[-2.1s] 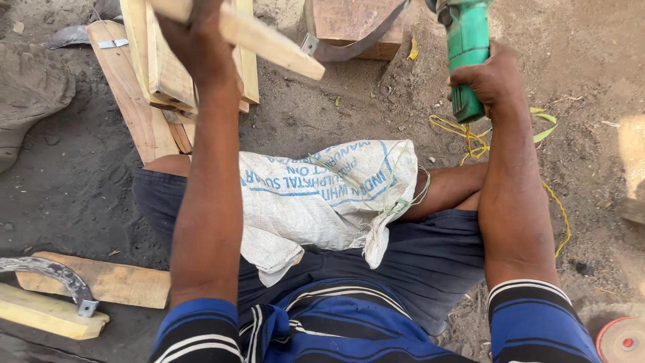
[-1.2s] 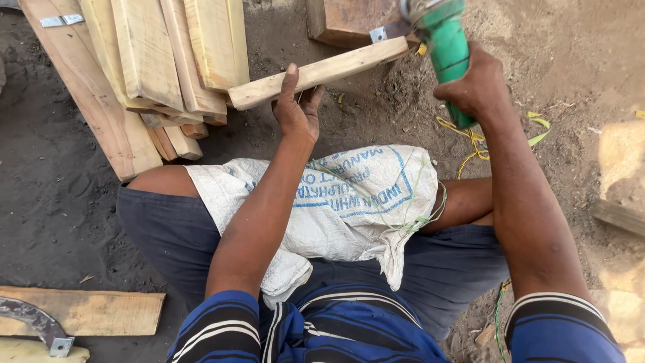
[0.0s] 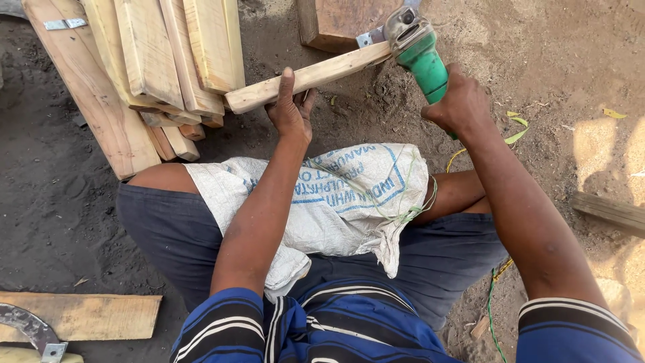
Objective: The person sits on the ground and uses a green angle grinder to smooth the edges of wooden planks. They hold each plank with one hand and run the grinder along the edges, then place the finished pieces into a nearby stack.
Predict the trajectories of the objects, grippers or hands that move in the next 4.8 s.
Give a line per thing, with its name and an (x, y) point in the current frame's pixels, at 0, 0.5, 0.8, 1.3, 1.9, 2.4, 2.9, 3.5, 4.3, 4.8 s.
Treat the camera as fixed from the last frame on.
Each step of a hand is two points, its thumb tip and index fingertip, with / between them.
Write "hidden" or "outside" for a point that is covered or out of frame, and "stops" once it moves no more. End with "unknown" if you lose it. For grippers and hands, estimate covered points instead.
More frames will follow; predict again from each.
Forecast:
green angle grinder: (426, 67) (432, 57) (426, 54) (431, 42) (433, 46) (434, 56) (414, 52) (417, 78) (389, 107) (431, 80)
wooden plank with curved metal blade: (309, 77) (311, 78) (311, 78) (308, 76) (307, 80) (307, 79) (300, 78) (290, 80) (251, 88) (259, 87)
left hand: (289, 75)/(281, 78) (293, 77)/(283, 81) (292, 76)/(282, 79) (290, 78)/(280, 81) (289, 80)/(282, 83) (287, 77)/(281, 80) (283, 73)/(275, 78) (277, 69)/(270, 72) (272, 78)/(256, 79) (276, 78)/(266, 77)
right hand: (431, 110)/(448, 74) (428, 102)/(451, 74) (426, 93)/(444, 61) (431, 90)/(451, 57) (433, 89)/(454, 61) (432, 100)/(452, 73) (414, 94)/(434, 65) (414, 119)/(429, 90) (398, 143)/(407, 115) (421, 104)/(441, 90)

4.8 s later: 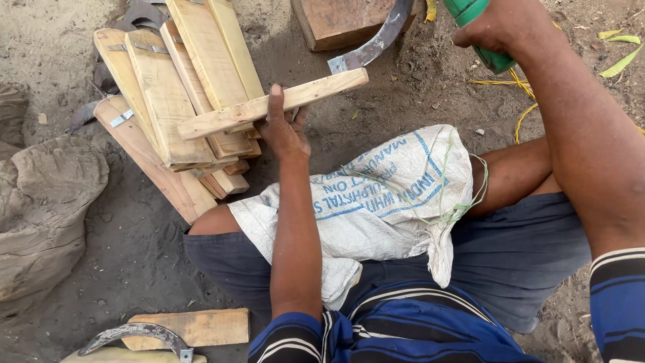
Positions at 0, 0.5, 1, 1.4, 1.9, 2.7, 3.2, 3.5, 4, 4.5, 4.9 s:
green angle grinder: (469, 10) (413, 69) (436, 10) (423, 4) (438, 8) (432, 27) (446, 12) (432, 25) (424, 56) (394, 78) (408, 40)
wooden plank with curved metal blade: (273, 104) (225, 100) (225, 102) (227, 103) (220, 98) (216, 94) (223, 96) (222, 91) (228, 92) (238, 94) (234, 95)
left hand: (280, 92)/(280, 89) (269, 85)/(257, 81) (270, 86)/(259, 81) (269, 87)/(257, 83) (262, 81)/(254, 81) (256, 75)/(252, 77) (263, 82)/(258, 80) (264, 82)/(257, 79) (270, 84)/(256, 81) (273, 89)/(258, 86) (278, 90)/(262, 83)
right hand: (460, 47)/(488, 16) (434, 110)/(440, 72) (438, 51)/(454, 2) (427, 36)/(448, 3) (430, 43)/(457, 15) (443, 68)/(459, 24) (452, 53)/(471, 9) (440, 70)/(455, 22) (431, 97)/(444, 39) (410, 116)/(421, 75) (414, 87)/(430, 46)

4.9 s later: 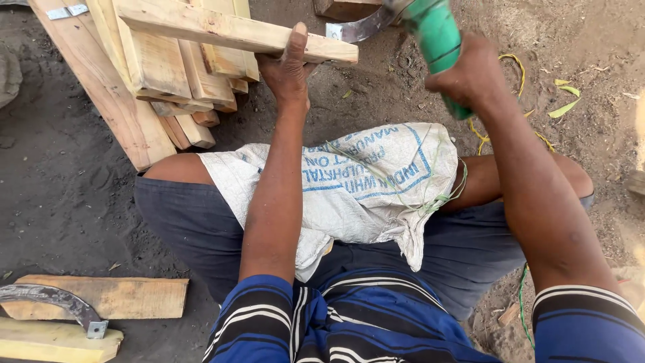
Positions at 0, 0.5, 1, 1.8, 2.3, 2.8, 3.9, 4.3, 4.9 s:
green angle grinder: (437, 35) (437, 45) (485, 44) (424, 61) (434, 51) (424, 54) (479, 36) (424, 44) (466, 6)
wooden plank with curved metal blade: (238, 32) (241, 31) (245, 34) (246, 27) (262, 34) (263, 31) (258, 34) (250, 30) (228, 35)
left hand: (299, 42)/(267, 32) (300, 41)/(270, 32) (302, 38)/(282, 33) (302, 33)/(275, 27) (307, 40)/(280, 30) (309, 38)/(279, 27) (304, 41)/(277, 32) (304, 38)/(270, 32) (289, 45)/(256, 31)
right hand: (431, 82)/(451, 48) (434, 94)/(457, 56) (458, 42)/(478, 23) (435, 97)/(457, 59) (426, 95)/(450, 59) (426, 92)/(446, 58) (458, 42)/(484, 15) (433, 95)/(454, 59) (458, 57)/(470, 32)

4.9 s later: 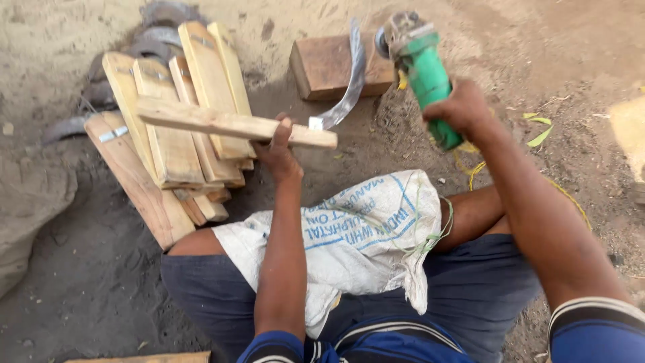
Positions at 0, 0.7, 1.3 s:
green angle grinder: (426, 77) (487, 69) (488, 71)
wooden plank with curved metal blade: (238, 124) outside (133, 47)
left hand: (286, 125)/(260, 117) (282, 34)/(240, 23) (218, 49)/(181, 47)
right hand: (428, 115)/(436, 94) (464, 110)/(472, 92) (467, 109)/(475, 89)

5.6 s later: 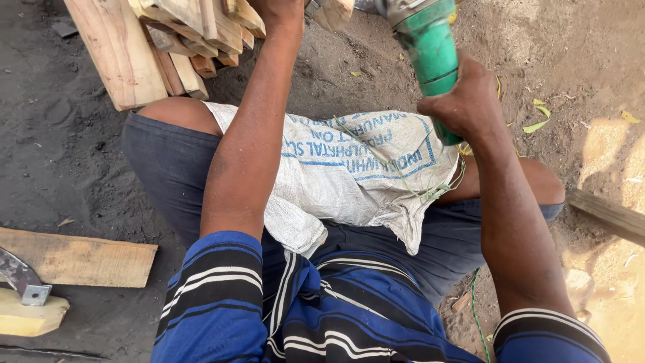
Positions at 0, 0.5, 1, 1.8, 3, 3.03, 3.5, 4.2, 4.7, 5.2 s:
green angle grinder: (432, 52) (423, 49) (410, 47) (415, 58) (411, 60) (415, 58) (445, 46) (434, 51) (414, 61) (401, 72)
right hand: (423, 103)/(443, 62) (417, 104)/(433, 68) (406, 98)/(423, 64) (405, 106)/(426, 72) (405, 108)/(423, 86) (408, 104)/(427, 84) (433, 68)/(454, 56) (420, 85)/(446, 55) (401, 104)/(422, 79) (398, 117)/(424, 88)

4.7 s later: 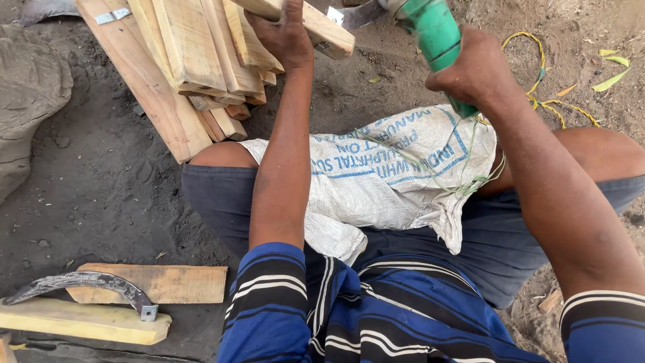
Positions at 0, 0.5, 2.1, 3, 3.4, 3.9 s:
green angle grinder: (436, 32) (426, 48) hidden (503, 7) outside (619, 10)
wooden plank with curved metal blade: (282, 10) (304, 18) outside outside outside (393, 138)
left hand: (293, 1)/outside outside (285, 5)/outside (294, 7)/outside outside (380, 114)/(411, 91)
right hand: (433, 81)/(454, 47) (436, 95)/(459, 55) unknown

